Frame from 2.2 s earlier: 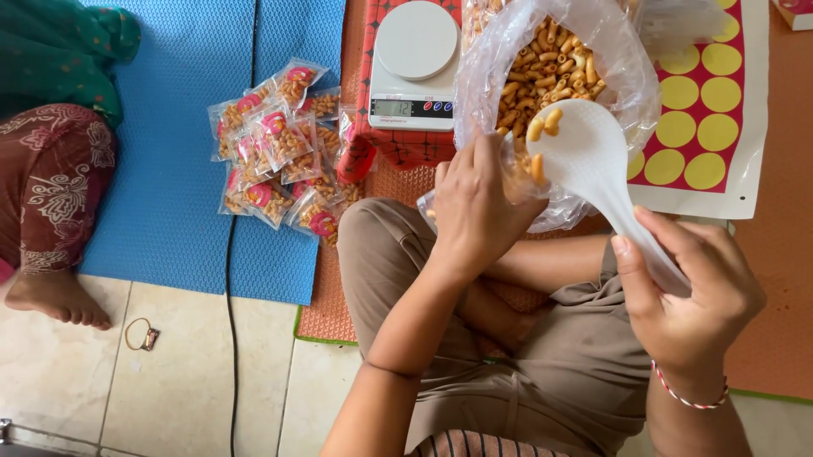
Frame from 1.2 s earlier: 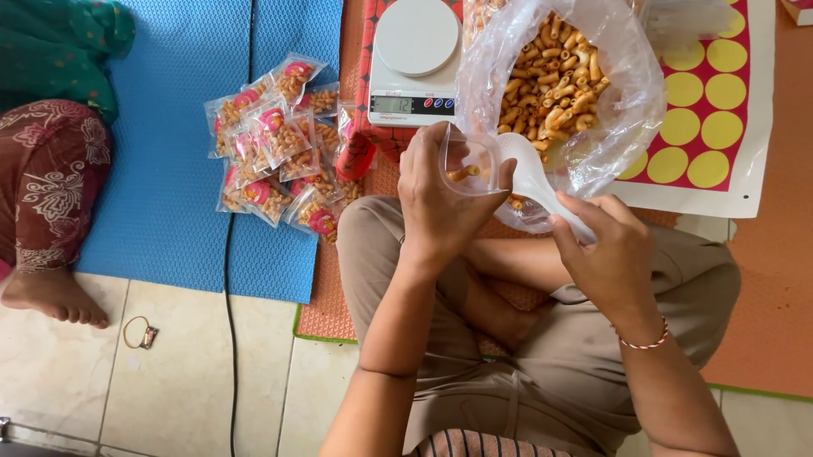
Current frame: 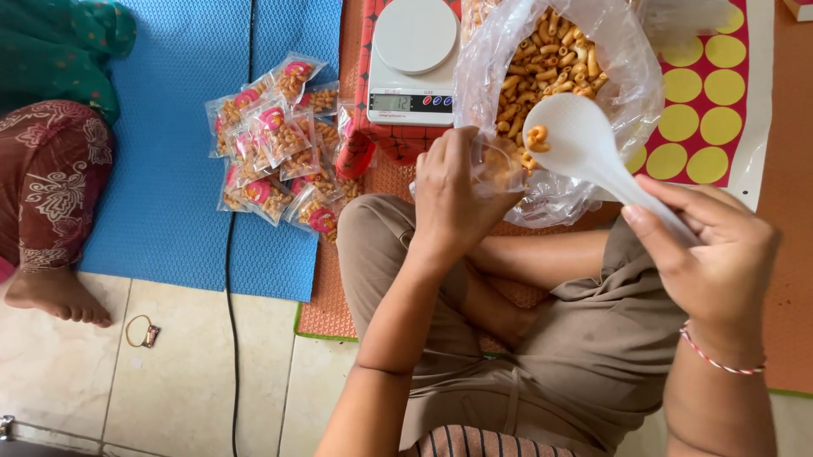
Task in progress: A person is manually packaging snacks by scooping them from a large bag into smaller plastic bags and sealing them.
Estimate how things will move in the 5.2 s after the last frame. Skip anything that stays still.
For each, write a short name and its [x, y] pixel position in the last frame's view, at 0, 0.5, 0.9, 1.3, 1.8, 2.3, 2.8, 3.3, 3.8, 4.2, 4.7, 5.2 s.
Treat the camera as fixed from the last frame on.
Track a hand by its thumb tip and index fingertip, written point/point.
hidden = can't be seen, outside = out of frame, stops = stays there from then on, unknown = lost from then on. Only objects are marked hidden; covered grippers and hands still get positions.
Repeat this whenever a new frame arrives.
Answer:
white plastic rice spoon: [602, 165] [585, 173] [536, 182] [544, 184] [567, 176] [570, 181] [543, 176] [541, 178] [541, 184] [576, 178] [590, 194] [585, 204]
small clear zip pouch with pink label: [494, 169] [505, 170] [457, 166] [457, 165] [468, 169] [500, 177] [454, 162] [456, 163] [459, 165] [471, 170] [499, 179] [485, 200]
left hand: [522, 178]/[480, 135] [533, 179]/[493, 135] [491, 172]/[448, 134] [492, 173]/[445, 133] [496, 185]/[459, 147] [526, 197]/[492, 142] [488, 169]/[438, 134] [491, 173]/[445, 136] [490, 178]/[446, 137] [496, 169]/[462, 154] [520, 189]/[490, 142] [540, 240]/[509, 166]
right hand: [633, 212]/[644, 177] [633, 231]/[636, 212] [570, 217]/[563, 197] [567, 219]/[575, 189] [593, 214]/[603, 182] [619, 238]/[621, 216] [578, 213]/[572, 193] [569, 211]/[567, 190] [561, 217]/[569, 189] [605, 217]/[616, 184] [633, 241]/[636, 210] [577, 258]/[580, 239]

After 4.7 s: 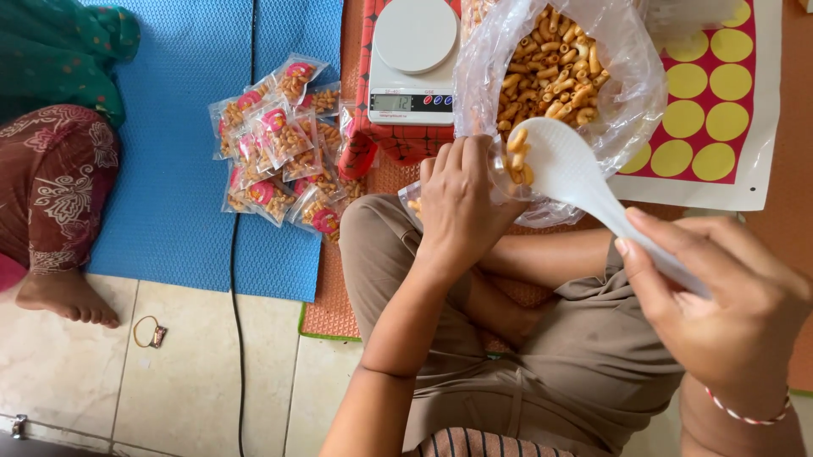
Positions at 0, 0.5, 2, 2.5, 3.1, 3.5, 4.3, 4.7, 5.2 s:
white plastic rice spoon: [592, 193] [587, 202] [505, 248] [591, 171] [539, 176] [562, 180] [561, 197] [552, 167] [541, 184]
small clear zip pouch with pink label: [499, 178] [485, 199] hidden [450, 224] [454, 227] [456, 222] [494, 196] [464, 188] [461, 185]
left hand: [521, 187]/[490, 140] [540, 240]/[509, 165] [546, 316]/[570, 198] [487, 260]/[469, 192] [486, 257]/[463, 182] [485, 250]/[461, 185] [524, 202]/[485, 150] [493, 197]/[454, 150] [497, 194]/[456, 141]
right hand: [636, 241]/[639, 209] [579, 258]/[582, 238] [569, 253]/[572, 246] [629, 217]/[639, 177] [565, 204]/[561, 187] [584, 215]/[598, 192] [619, 245]/[628, 239] [577, 203]/[578, 187] [558, 212]/[565, 198]

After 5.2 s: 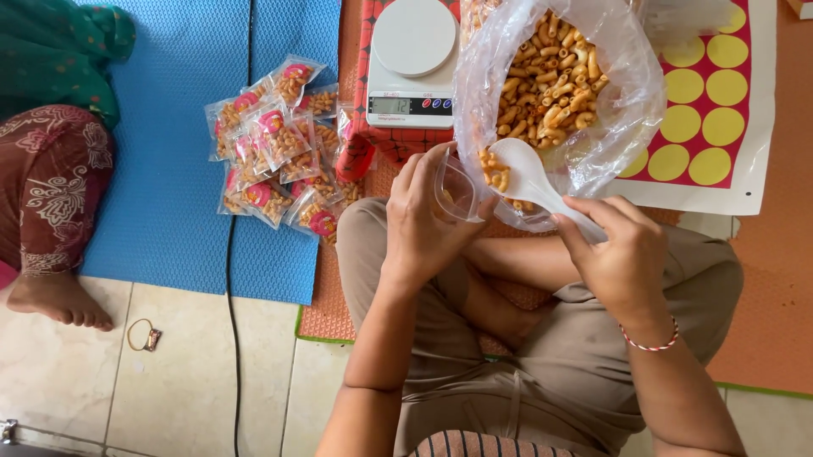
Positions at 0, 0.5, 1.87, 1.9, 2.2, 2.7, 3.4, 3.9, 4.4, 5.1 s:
white plastic rice spoon: [539, 188] [555, 182] [554, 173] [550, 172] [542, 183] [557, 184] [564, 193] [595, 186] [635, 173] [609, 187]
small clear zip pouch with pink label: [459, 189] [469, 190] [471, 190] [468, 190] [460, 192] [465, 189] [486, 171] [496, 182] [520, 183] [514, 180]
left hand: [495, 198]/[454, 146] [496, 203]/[459, 147] [498, 196]/[462, 159] [495, 195]/[459, 159] [490, 196]/[454, 159] [494, 199]/[459, 156] [515, 187]/[498, 133] [515, 200]/[497, 143] [557, 185]/[504, 137] [541, 194]/[506, 139]
right hand: [555, 215]/[563, 202] [576, 217]/[586, 194] [587, 207]/[586, 192] [578, 204]/[579, 191] [560, 213]/[571, 193] [575, 221]/[592, 198] [586, 223]/[598, 202] [620, 224]/[636, 198] [674, 224]/[701, 186] [638, 242]/[665, 220]

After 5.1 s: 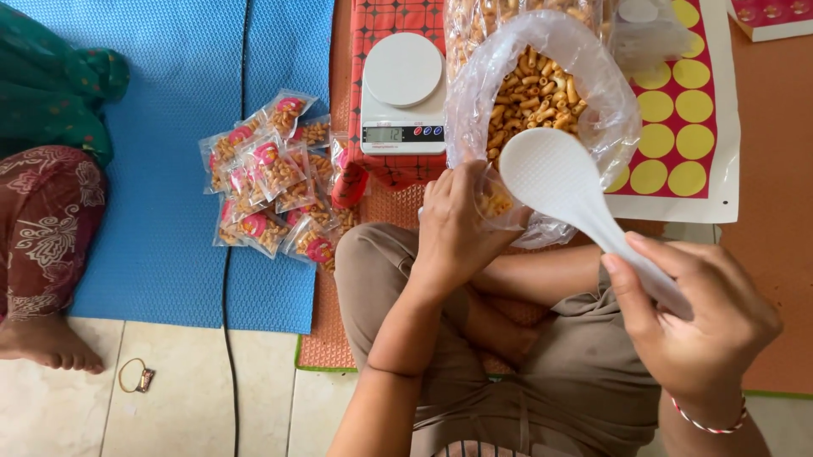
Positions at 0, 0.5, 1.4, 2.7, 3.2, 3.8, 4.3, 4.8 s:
white plastic rice spoon: [583, 207] [521, 202] [561, 209] [545, 203] [579, 217] [574, 221] [565, 225] [554, 232]
small clear zip pouch with pink label: [497, 203] [444, 190] [500, 205] [450, 199] [503, 218] [494, 224] [486, 226] [473, 229]
left hand: [523, 214]/[487, 166] [487, 196]/[439, 152] [528, 221]/[483, 162] [490, 215]/[450, 160] [536, 226]/[497, 176] [523, 231]/[493, 179] [508, 235]/[485, 183] [499, 238]/[474, 186]
right hand: [613, 256]/[635, 236] [538, 230]/[542, 217] [599, 264]/[614, 247] [567, 249]/[576, 223] [610, 272]/[626, 246] [607, 276]/[616, 253] [599, 277]/[609, 249] [595, 283]/[599, 252]

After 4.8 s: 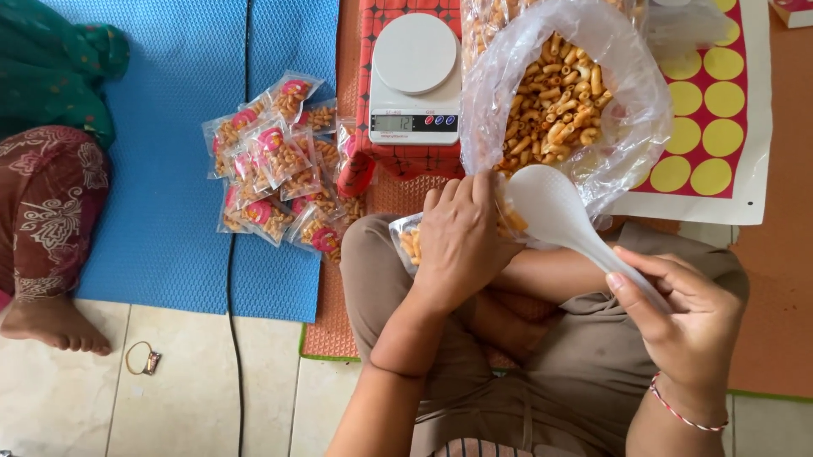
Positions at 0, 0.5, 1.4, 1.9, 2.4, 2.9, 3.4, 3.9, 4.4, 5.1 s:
white plastic rice spoon: [574, 230] [547, 212] [510, 189] stops
small clear zip pouch with pink label: [488, 223] [470, 210] [504, 247] [508, 244] [505, 238] [519, 255] [533, 261] [534, 262] [542, 265] [564, 252]
left hand: [514, 233]/[491, 179] [507, 249]/[472, 174] [520, 272]/[543, 228] [522, 283]/[529, 238] [524, 267]/[516, 248] [527, 233]/[516, 237] [536, 247]/[539, 233] [549, 259]/[547, 247] [554, 266]/[563, 251] [533, 279]/[541, 225]
right hand: [614, 284]/[620, 251] [573, 263]/[578, 228] [514, 275]/[520, 254] [543, 254]/[542, 236] [525, 244]/[529, 210] [544, 240]/[548, 212] [565, 246]/[573, 238] [562, 259]/[570, 252] [566, 263]/[575, 255] [581, 306]/[615, 228]

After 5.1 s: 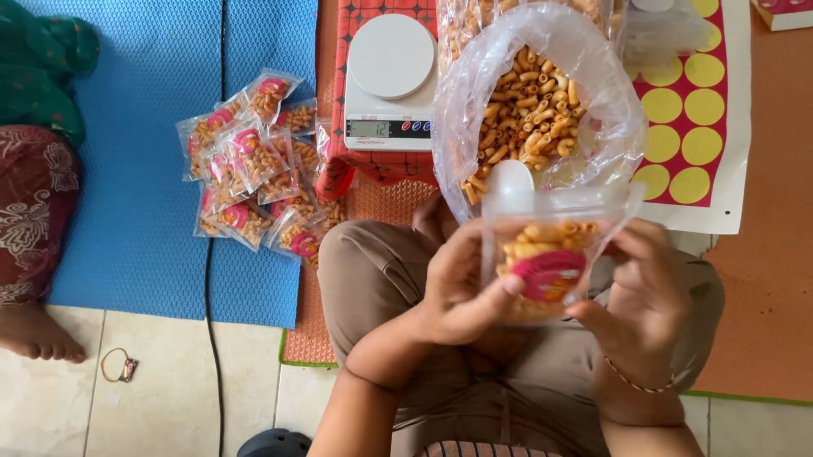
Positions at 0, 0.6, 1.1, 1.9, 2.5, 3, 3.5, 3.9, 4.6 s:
small clear zip pouch with pink label: [550, 254] [549, 233] [353, 52] [382, 63] [382, 63] [383, 58] [376, 54] [306, 61] [222, 174]
left hand: [518, 281]/[526, 228] [534, 272]/[514, 243] [346, 57]/[333, 61] [349, 99]/[349, 101] [386, 124]/[385, 70] [382, 130]/[397, 69] [390, 99]/[402, 78] [316, 100]/[312, 70] [299, 118]/[274, 96]
right hand: [566, 308]/[601, 229] [539, 275]/[555, 232] [575, 242]/[596, 186] [611, 154]/[623, 153] [599, 152]/[616, 153] [599, 154]/[614, 152] [599, 153]/[616, 152] [599, 155]/[614, 152] [647, 70]/[659, 38]

